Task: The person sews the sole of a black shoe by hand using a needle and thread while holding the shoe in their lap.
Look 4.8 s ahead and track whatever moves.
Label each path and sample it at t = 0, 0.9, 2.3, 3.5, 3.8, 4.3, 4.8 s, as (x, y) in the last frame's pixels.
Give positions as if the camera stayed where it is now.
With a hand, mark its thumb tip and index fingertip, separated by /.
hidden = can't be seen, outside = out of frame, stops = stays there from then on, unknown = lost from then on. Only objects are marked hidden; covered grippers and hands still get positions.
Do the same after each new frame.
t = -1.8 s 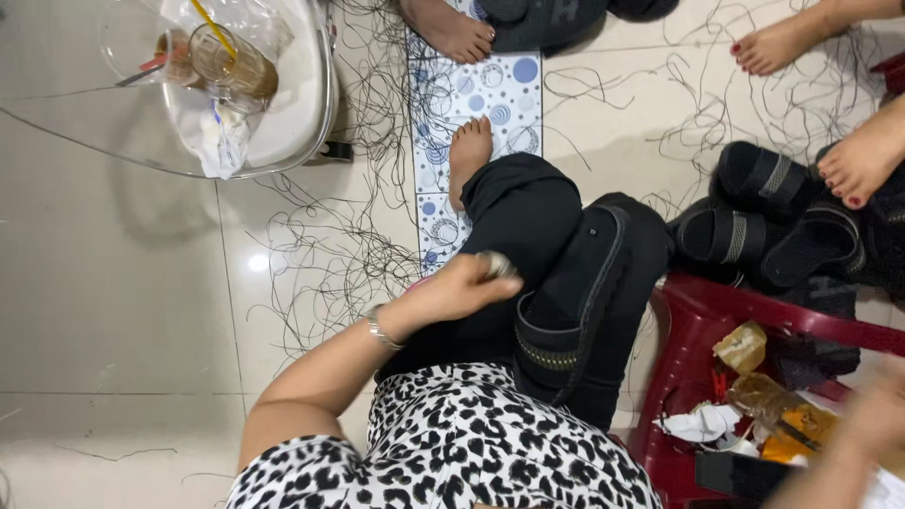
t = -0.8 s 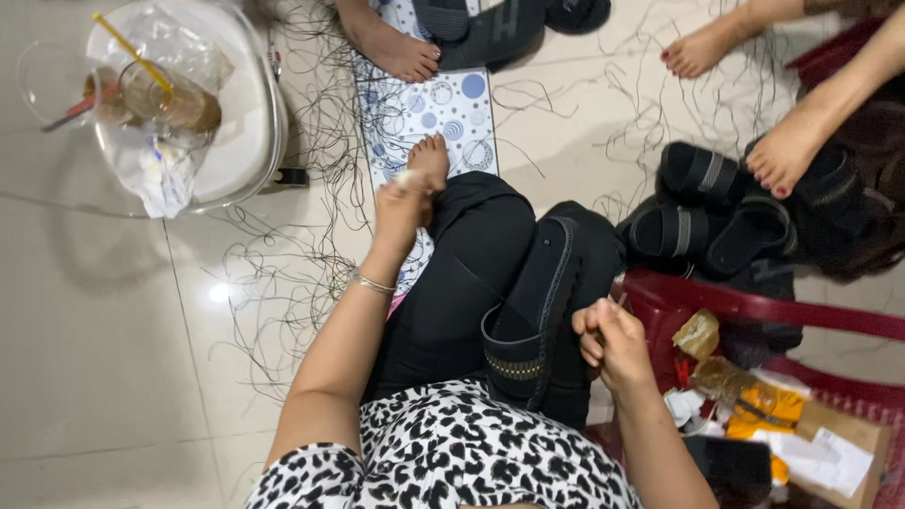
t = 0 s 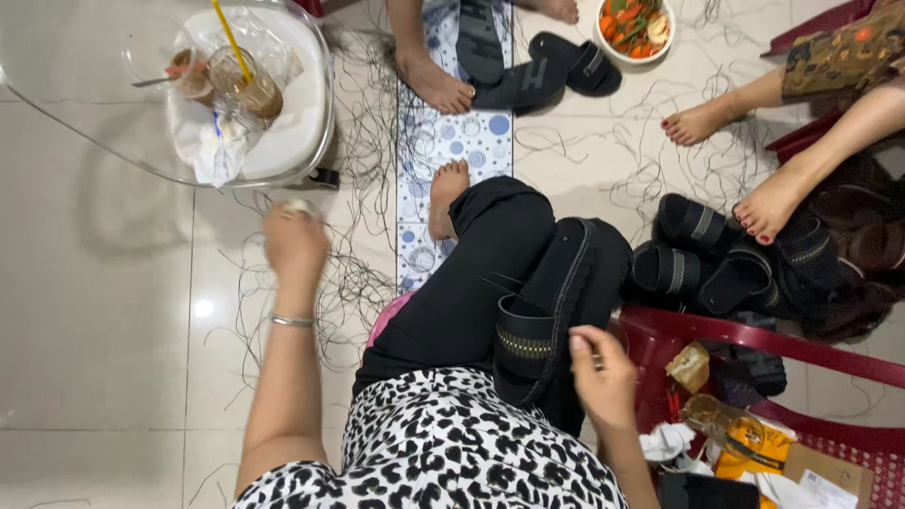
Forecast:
black slide sandal: (546, 311) (557, 302) (563, 296) (563, 291) (553, 304) stops
stitching awl needle: (597, 359) (574, 381) (602, 346) (565, 315) stops
black sewing thread: hidden (493, 294) hidden hidden (534, 312) (543, 312) (553, 313)
left hand: (319, 213)/(308, 208) (563, 332)/(528, 339) (561, 356)/(567, 293) (556, 334)/(541, 330) (538, 321)/(535, 309) (543, 327)/(561, 292) (540, 315)/(562, 284)
right hand: (581, 341)/(578, 330) (552, 362)/(573, 334) (595, 362)/(573, 329) (565, 321)/(572, 324) (563, 326)/(571, 299) (573, 337)/(570, 302) (575, 334)/(568, 302)

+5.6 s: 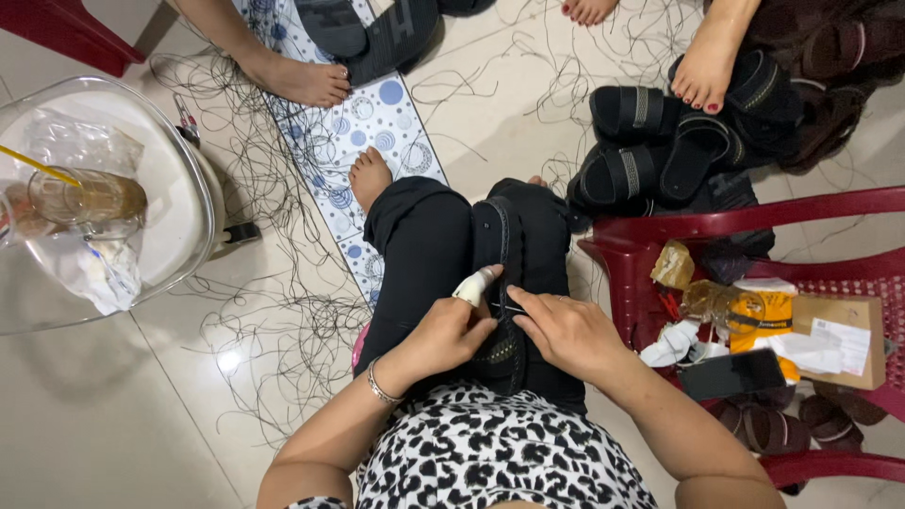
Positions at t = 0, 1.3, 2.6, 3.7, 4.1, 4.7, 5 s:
black slide sandal: (498, 290) (496, 297) (489, 287) (489, 287) (489, 287) (489, 287) (491, 268)
stitching awl needle: (518, 310) (606, 321) hidden (574, 303) (606, 295) (565, 304) (544, 309)
black sewing thread: (498, 305) (547, 314) (469, 325) hidden hidden hidden (397, 297)
left hand: (491, 324)/(497, 268) (490, 302)/(491, 256) (436, 351)/(398, 359) (481, 285)/(479, 254) (282, 271)/(300, 286) (474, 309)/(449, 246) (502, 333)/(498, 250)
right hand: (518, 319)/(510, 294) (588, 331)/(568, 289) (870, 279)/(867, 264) (547, 293)/(532, 313) (575, 284)/(575, 267) (554, 322)/(535, 298) (538, 314)/(518, 299)

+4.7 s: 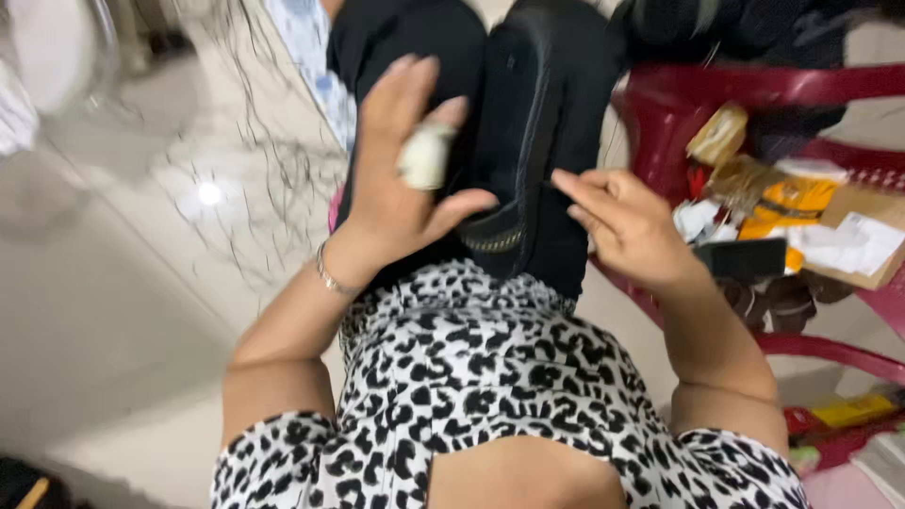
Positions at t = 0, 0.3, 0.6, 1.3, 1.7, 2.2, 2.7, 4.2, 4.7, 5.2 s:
black slide sandal: (512, 141) (515, 142) (517, 138) (511, 157) (512, 160) (511, 159) (507, 163) (507, 163) (507, 163) (520, 147)
stitching awl needle: (600, 194) (571, 198) (581, 197) (520, 180) (525, 185) (597, 191) (549, 210) (629, 198) (606, 196) (586, 194)
black sewing thread: hidden (381, 172) (381, 172) hidden hidden (540, 189) (491, 188) hidden (411, 171) hidden
left hand: (484, 197)/(456, 102) (518, 231)/(524, 113) (533, 221)/(529, 112) (497, 208)/(471, 210) (497, 190)/(478, 197) (516, 182)/(506, 143) (485, 178)/(475, 131) (463, 122)/(471, 95) (174, 109)/(172, 128) (535, 221)/(524, 107)
right hand: (577, 210)/(560, 181) (561, 202)/(541, 183) (575, 203)/(536, 178) (528, 192)/(530, 161) (533, 195)/(530, 156) (572, 191)/(561, 187) (520, 206)/(506, 193) (602, 173)/(576, 202) (598, 205)/(581, 170) (579, 196)/(541, 177)

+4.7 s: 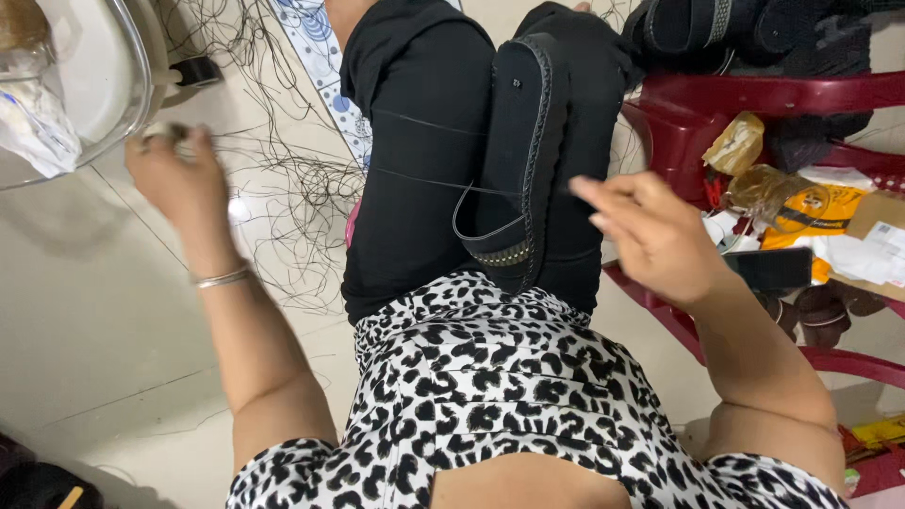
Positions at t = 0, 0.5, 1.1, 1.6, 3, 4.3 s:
black slide sandal: (515, 164) (527, 160) (524, 165) (536, 171) (523, 163) (523, 163)
stitching awl needle: (612, 207) (592, 205) (539, 183) (569, 194) hidden (689, 151)
left hand: (201, 125)/(199, 143) (540, 232)/(530, 121) (512, 215)/(484, 214) (518, 198)/(510, 186) (441, 201)/(454, 209) (125, 126)/(137, 134)
right hand: (605, 216)/(587, 182) (586, 207)/(548, 189) (546, 194)/(547, 156) (589, 205)/(567, 157) (784, 115)/(806, 92) (667, 166)/(676, 109)

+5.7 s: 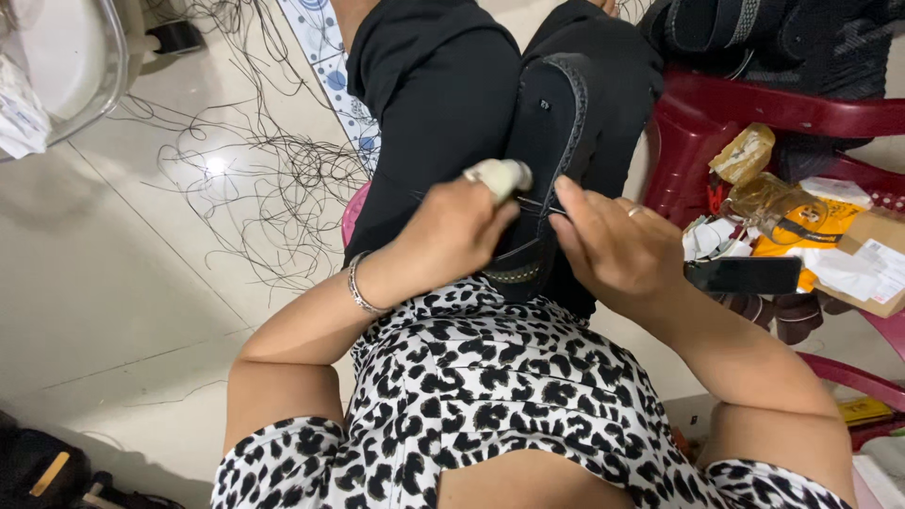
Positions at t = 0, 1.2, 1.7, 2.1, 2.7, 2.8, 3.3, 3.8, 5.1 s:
black slide sandal: (540, 173) (551, 177) (551, 177) (551, 177) (551, 177) (558, 179) (554, 173) (547, 179) (561, 169)
stitching awl needle: (554, 211) hidden hidden (678, 245) (625, 212) (627, 211) (591, 198) (587, 210) hidden
black sewing thread: (520, 202) (498, 215) (406, 96) (461, 141) (536, 202) (536, 200) (537, 188) (474, 191) hidden
left hand: (528, 208)/(519, 192) (447, 254)/(420, 261) outside (601, 244)/(585, 184) (515, 203)/(490, 96) (552, 236)/(564, 118) (545, 249)/(543, 221) (521, 293)/(496, 287) (525, 230)/(553, 178)

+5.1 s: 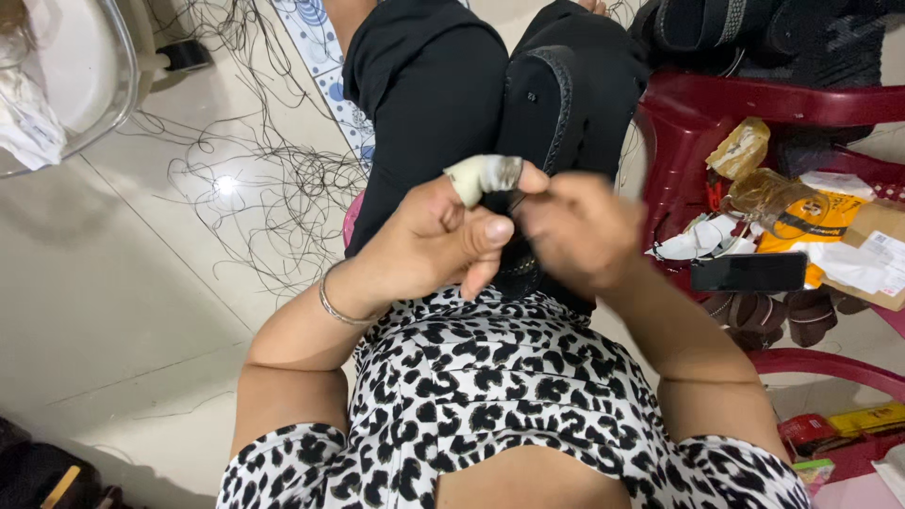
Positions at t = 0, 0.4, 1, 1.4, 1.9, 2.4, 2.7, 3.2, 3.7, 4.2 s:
black slide sandal: (537, 153) (537, 153) (534, 166) (524, 169) (524, 169) (524, 169) (524, 169) (533, 175) (536, 187) (538, 193)
stitching awl needle: hidden hidden (610, 206) (624, 226) (692, 142) (694, 179) (604, 199) (547, 184) (558, 192) hidden
black sewing thread: hidden (484, 207) (440, 77) (564, 201) (409, 135) (430, 170) (446, 187) (478, 187) (519, 187) (606, 184)
left hand: (502, 217)/(528, 168) (429, 241)/(404, 260) (510, 168)/(497, 186) (427, 156)/(446, 170) (305, 16)/(321, 41) (164, 99)/(174, 116) (367, 119)/(320, 51) (552, 221)/(546, 117) (522, 189)/(528, 170) (526, 181)/(535, 161)
right hand: (568, 199)/(565, 184) (658, 134)/(663, 109) (571, 202)/(566, 193) (588, 226)/(579, 218) (654, 139)/(628, 182) (671, 186)/(669, 135) (588, 210)/(566, 183) (554, 190)/(565, 182) (561, 200)/(561, 155) (692, 192)/(677, 151)

